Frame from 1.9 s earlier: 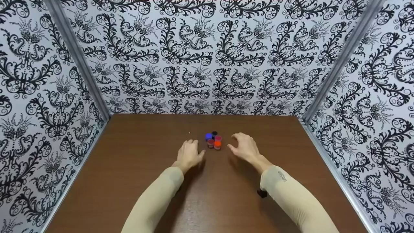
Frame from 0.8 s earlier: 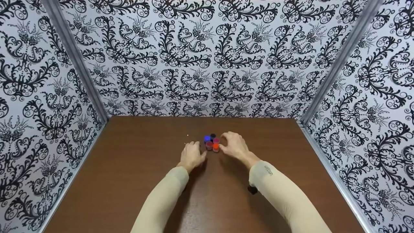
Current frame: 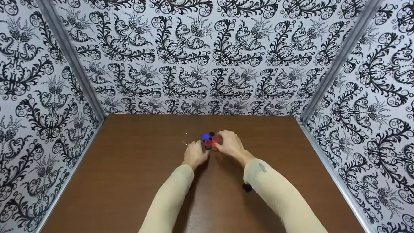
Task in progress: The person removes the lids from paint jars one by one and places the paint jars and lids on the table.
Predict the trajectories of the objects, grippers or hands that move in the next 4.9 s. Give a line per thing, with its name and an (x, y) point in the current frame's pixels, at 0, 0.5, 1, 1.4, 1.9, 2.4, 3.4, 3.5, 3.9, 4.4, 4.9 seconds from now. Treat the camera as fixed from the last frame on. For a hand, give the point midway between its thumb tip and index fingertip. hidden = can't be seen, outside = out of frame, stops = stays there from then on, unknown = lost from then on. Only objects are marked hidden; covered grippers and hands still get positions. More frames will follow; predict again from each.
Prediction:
right hand: (217, 142) (216, 141) (215, 143) (215, 144) (216, 142) (217, 140) (211, 141) (211, 142) (210, 143) stops

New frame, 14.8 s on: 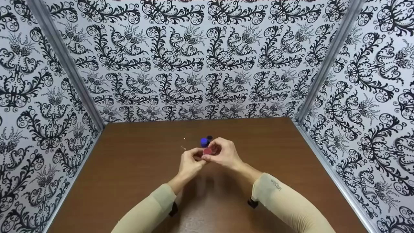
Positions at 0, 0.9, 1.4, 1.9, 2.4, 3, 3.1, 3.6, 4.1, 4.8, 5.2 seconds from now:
dark red paint jar: (200, 155) (200, 154) (199, 154) (199, 154) (200, 155) (199, 155) (199, 155) (198, 155) (196, 156) (195, 155) (184, 153)
dark red jar lid: (207, 151) (206, 151) (206, 150) (207, 151) (206, 151) (206, 152) (206, 151) (204, 151) (202, 151) (201, 147) (200, 145)
left hand: (211, 157) (210, 157) (209, 156) (210, 157) (210, 158) (209, 158) (208, 158) (207, 158) (205, 158) (200, 157) (190, 155)
right hand: (207, 155) (206, 154) (205, 152) (206, 155) (205, 155) (204, 154) (204, 153) (205, 156) (202, 155) (200, 150) (199, 147)

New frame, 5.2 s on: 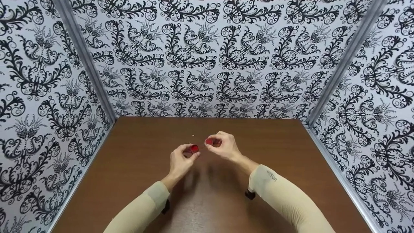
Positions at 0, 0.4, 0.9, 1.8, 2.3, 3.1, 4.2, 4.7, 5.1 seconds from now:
dark red paint jar: (193, 150) (184, 149) (176, 151) (172, 156) (176, 160) (177, 164) stops
dark red jar lid: (209, 142) (203, 140) (196, 139) (193, 142) (191, 146) stops
left hand: (199, 152) (189, 151) (181, 153) (177, 158) (181, 164) (182, 167) (183, 168) (180, 164) (183, 160)
right hand: (208, 144) (203, 143) (196, 142) (192, 145) (190, 151) (190, 151) (189, 152) (191, 150) (196, 145)

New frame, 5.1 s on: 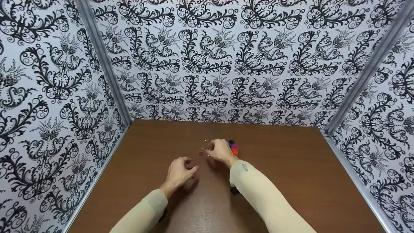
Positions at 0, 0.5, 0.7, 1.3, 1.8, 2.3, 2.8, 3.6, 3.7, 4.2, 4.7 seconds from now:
left hand: (196, 166) (204, 165) (207, 165) (214, 163) (220, 164) (222, 166) (224, 167) (223, 168) (223, 168) (223, 167) (225, 165)
right hand: (209, 151) (216, 148) (219, 148) (232, 152) (238, 155) (238, 159) (234, 160) (234, 158) stops

